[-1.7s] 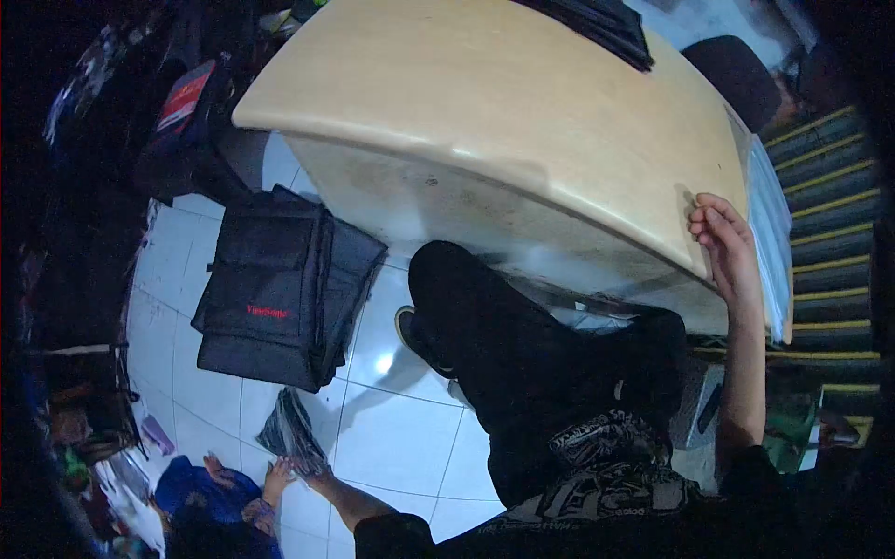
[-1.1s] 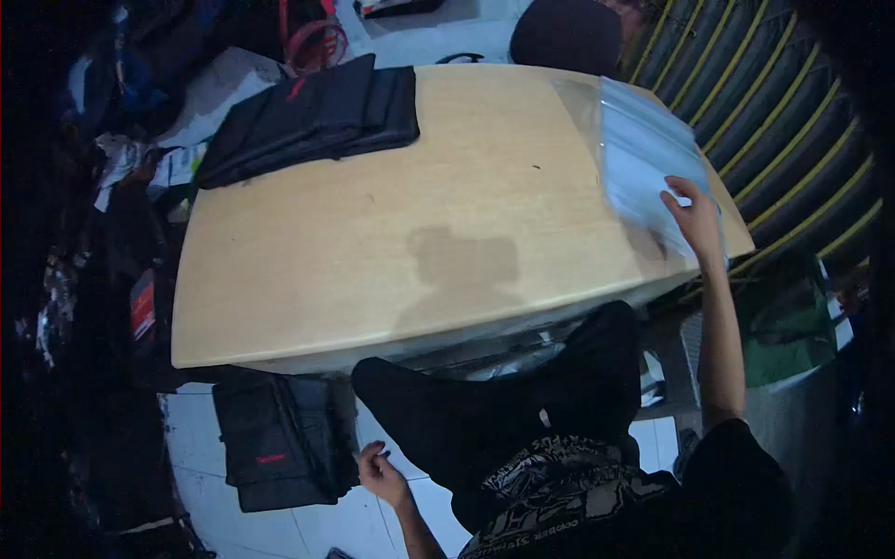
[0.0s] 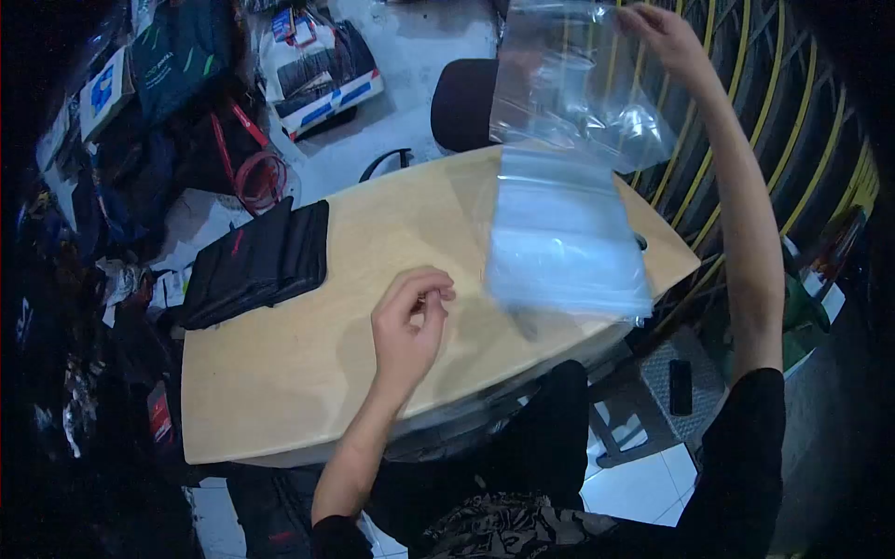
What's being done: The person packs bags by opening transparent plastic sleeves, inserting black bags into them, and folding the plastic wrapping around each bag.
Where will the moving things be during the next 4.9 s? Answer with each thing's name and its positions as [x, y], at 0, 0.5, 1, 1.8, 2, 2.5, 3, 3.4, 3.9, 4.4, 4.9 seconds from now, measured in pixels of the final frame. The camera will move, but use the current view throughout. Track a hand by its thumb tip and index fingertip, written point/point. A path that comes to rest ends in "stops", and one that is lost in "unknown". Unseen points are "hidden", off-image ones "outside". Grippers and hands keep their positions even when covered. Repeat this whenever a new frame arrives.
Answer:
transparent plastic sleeve: [576, 119] [700, 60] [486, 228] [367, 286] [372, 295] [350, 297] [345, 302] [363, 292] [369, 294] [362, 285] [351, 306]
left hand: [435, 295]/[445, 282] [571, 185]/[571, 148] [398, 382]/[408, 384] [364, 349]/[359, 356] [380, 358]/[342, 346] [359, 377]/[314, 345] [379, 329]/[373, 321] [372, 315]/[363, 308] [399, 339]/[389, 329] [351, 305]/[343, 299] [381, 338]/[374, 326]

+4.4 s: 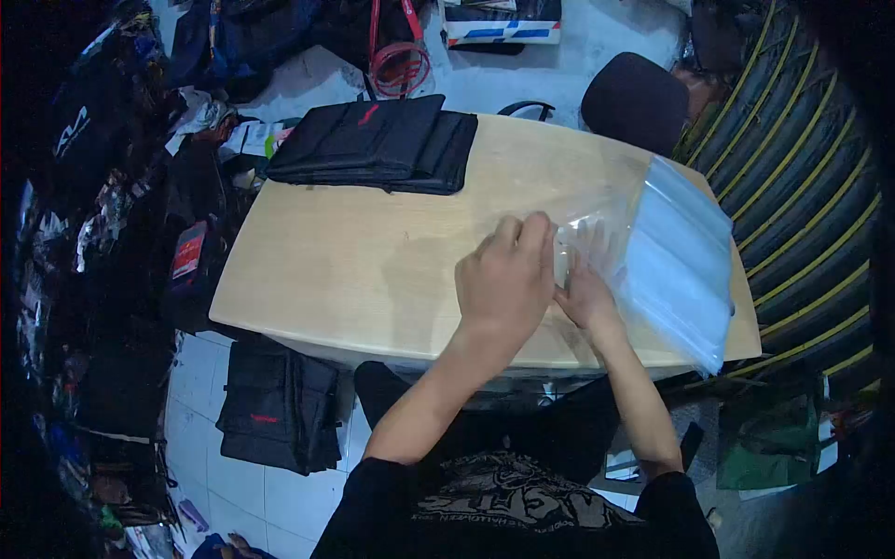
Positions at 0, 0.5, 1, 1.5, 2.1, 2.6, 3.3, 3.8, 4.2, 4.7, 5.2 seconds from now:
transparent plastic sleeve: [559, 224] [534, 240] [516, 237] [463, 236] [592, 396] stops
black ViewSonic bag: [359, 137] [359, 137] [359, 137] [355, 139] [344, 168] [276, 222] [521, 160] [656, 76] [596, 58] [595, 61] [556, 57]
left hand: [545, 238]/[540, 228] [543, 283]/[545, 269] [547, 329]/[554, 307] [507, 332]/[524, 309] [304, 201]/[335, 206] [181, 279]/[189, 257] [318, 65]/[302, 18] unknown
right hand: [548, 283]/[578, 227] [605, 270]/[621, 237] [468, 169]/[465, 164] [396, 133]/[403, 134] [383, 164]/[381, 148] [417, 128]/[386, 164] unknown

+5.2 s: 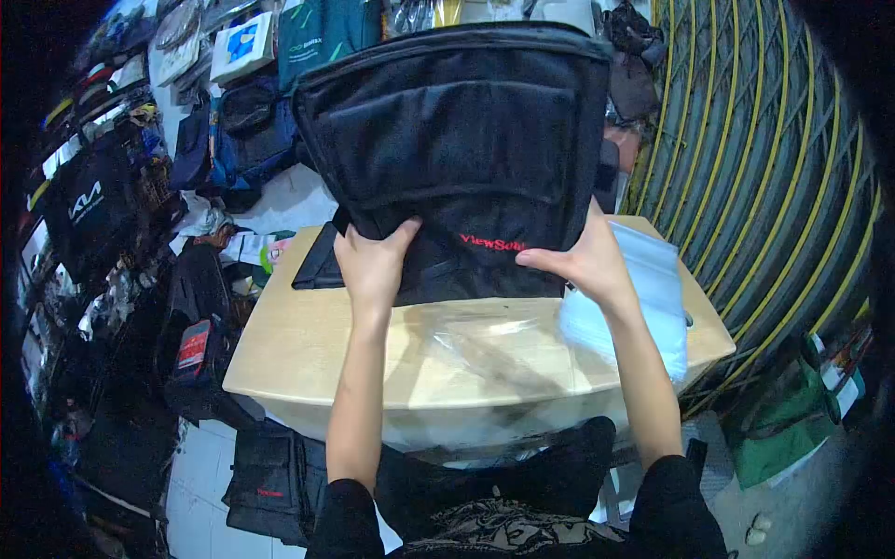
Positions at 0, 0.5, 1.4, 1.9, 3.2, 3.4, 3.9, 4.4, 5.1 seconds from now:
transparent plastic sleeve: [496, 342] [496, 342] [496, 342] [505, 326] [511, 317] [509, 317] [517, 308] [524, 318] [527, 314]
black ViewSonic bag: [461, 165] [475, 151] [606, 207] [660, 300] [552, 461] [561, 420] [551, 408] [568, 410] [560, 418]
left hand: [423, 221]/[384, 206] [486, 233]/[427, 214] [595, 251]/[587, 232] [484, 360]/[495, 339] [512, 344]/[518, 335] [516, 343]/[520, 335] [524, 338]/[530, 329] [530, 362]/[543, 348] [528, 370]/[537, 357]
right hand: [524, 232]/[554, 176] [509, 211]/[568, 175] [566, 226]/[608, 178] [674, 300]/[679, 266] [623, 507]/[615, 439] [608, 489]/[620, 424] [579, 465]/[596, 386] [574, 438]/[581, 360] [575, 402]/[604, 368]

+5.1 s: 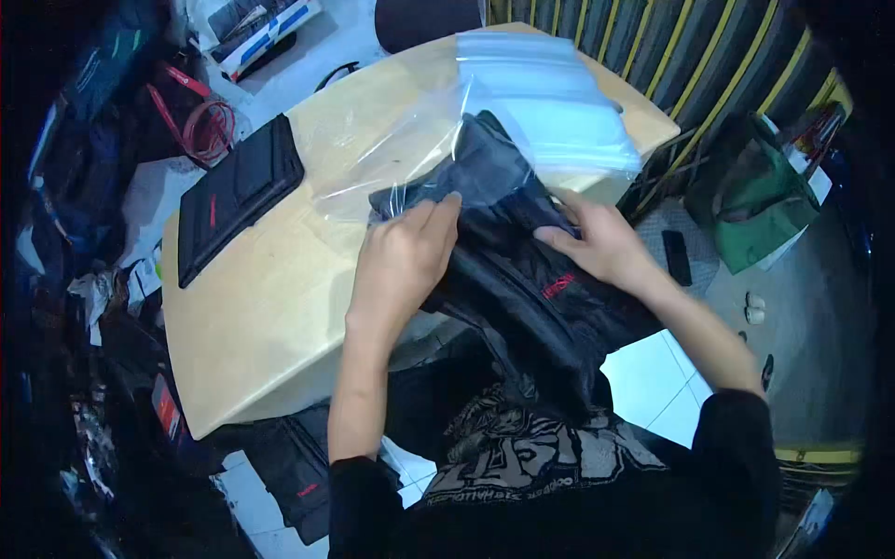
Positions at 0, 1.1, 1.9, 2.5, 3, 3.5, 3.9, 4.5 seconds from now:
transparent plastic sleeve: [413, 151] [387, 125] [389, 139] [415, 128] [406, 135] [419, 147] [422, 153] [413, 146]
black ViewSonic bag: [524, 266] [526, 264] [516, 248] [522, 242] [512, 243] [507, 225] [491, 229] [482, 234]
left hand: [453, 224]/[457, 202] [480, 120]/[474, 112] [513, 153]/[513, 144] [404, 200]/[398, 181] [375, 240]/[377, 229] [418, 282]/[411, 261] [410, 276]/[406, 269] [503, 181]/[494, 154]
right hand: [534, 239]/[550, 181] [520, 162]/[519, 150] [516, 148]/[512, 139] [529, 125]/[544, 144] [556, 196]/[545, 164] [561, 166]/[548, 174] [545, 171]/[534, 177] [556, 144]/[535, 158]

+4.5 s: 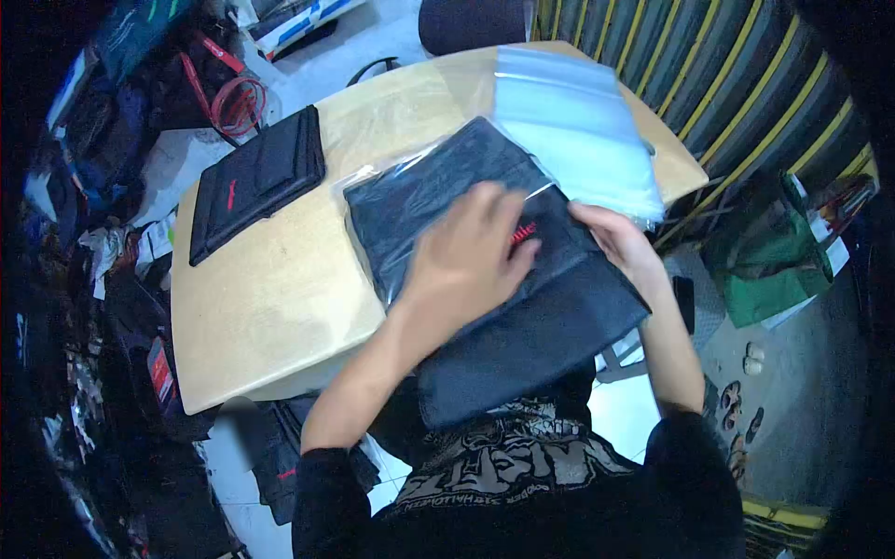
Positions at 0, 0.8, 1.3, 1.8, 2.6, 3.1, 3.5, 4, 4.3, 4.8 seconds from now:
transparent plastic sleeve: [436, 175] [445, 175] [472, 192] [467, 195] [460, 222] [469, 222] [468, 235] [469, 240] [464, 223] [459, 219]
black ViewSonic bag: [492, 273] [493, 251] [466, 176] [462, 182] [453, 188] [460, 191] [457, 197] [459, 203] [457, 198] [452, 193]
left hand: [520, 230]/[515, 203] [559, 206]/[563, 194] [614, 268]/[608, 255] [475, 317]/[495, 276] [361, 262]/[340, 248] [381, 228]/[362, 222] [376, 238]/[363, 230] [349, 209]/[342, 209] [356, 121]/[352, 148] [360, 107]/[359, 111]
right hand: [580, 193]/[557, 201] [555, 315]/[548, 289] [504, 216]/[492, 219] [549, 213]/[506, 212] [537, 301]/[514, 291] [590, 283]/[573, 279] [587, 299]/[578, 289] [614, 320]/[609, 298] [542, 188]/[561, 184] [535, 208]/[544, 189]

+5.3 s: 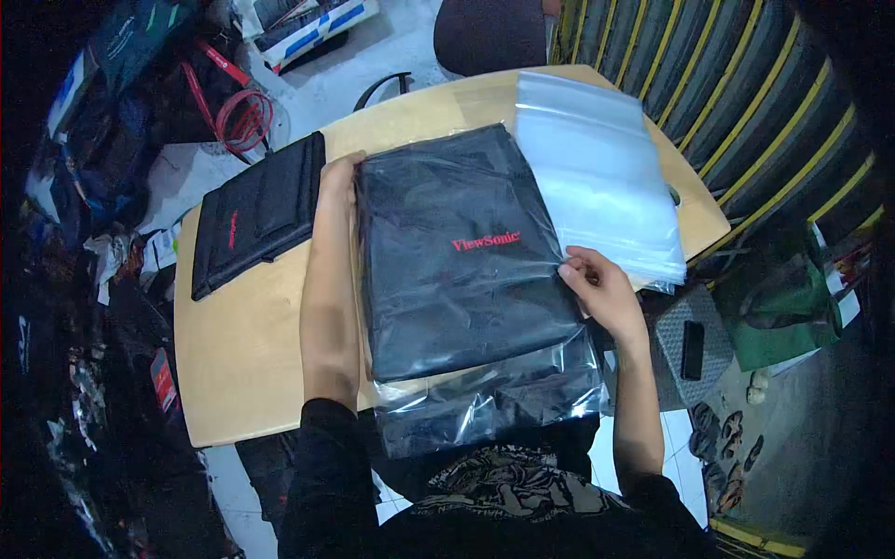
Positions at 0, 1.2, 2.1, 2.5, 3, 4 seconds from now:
transparent plastic sleeve: [468, 279] [368, 215] [174, 345] [183, 543] outside [369, 540]
black ViewSonic bag: [461, 254] [372, 206] [153, 386] [177, 547] outside [366, 540]
left hand: [362, 149]/[363, 152] [166, 274]/[155, 217] unknown
right hand: [560, 271]/[569, 255] [630, 92]/[588, 98] unknown

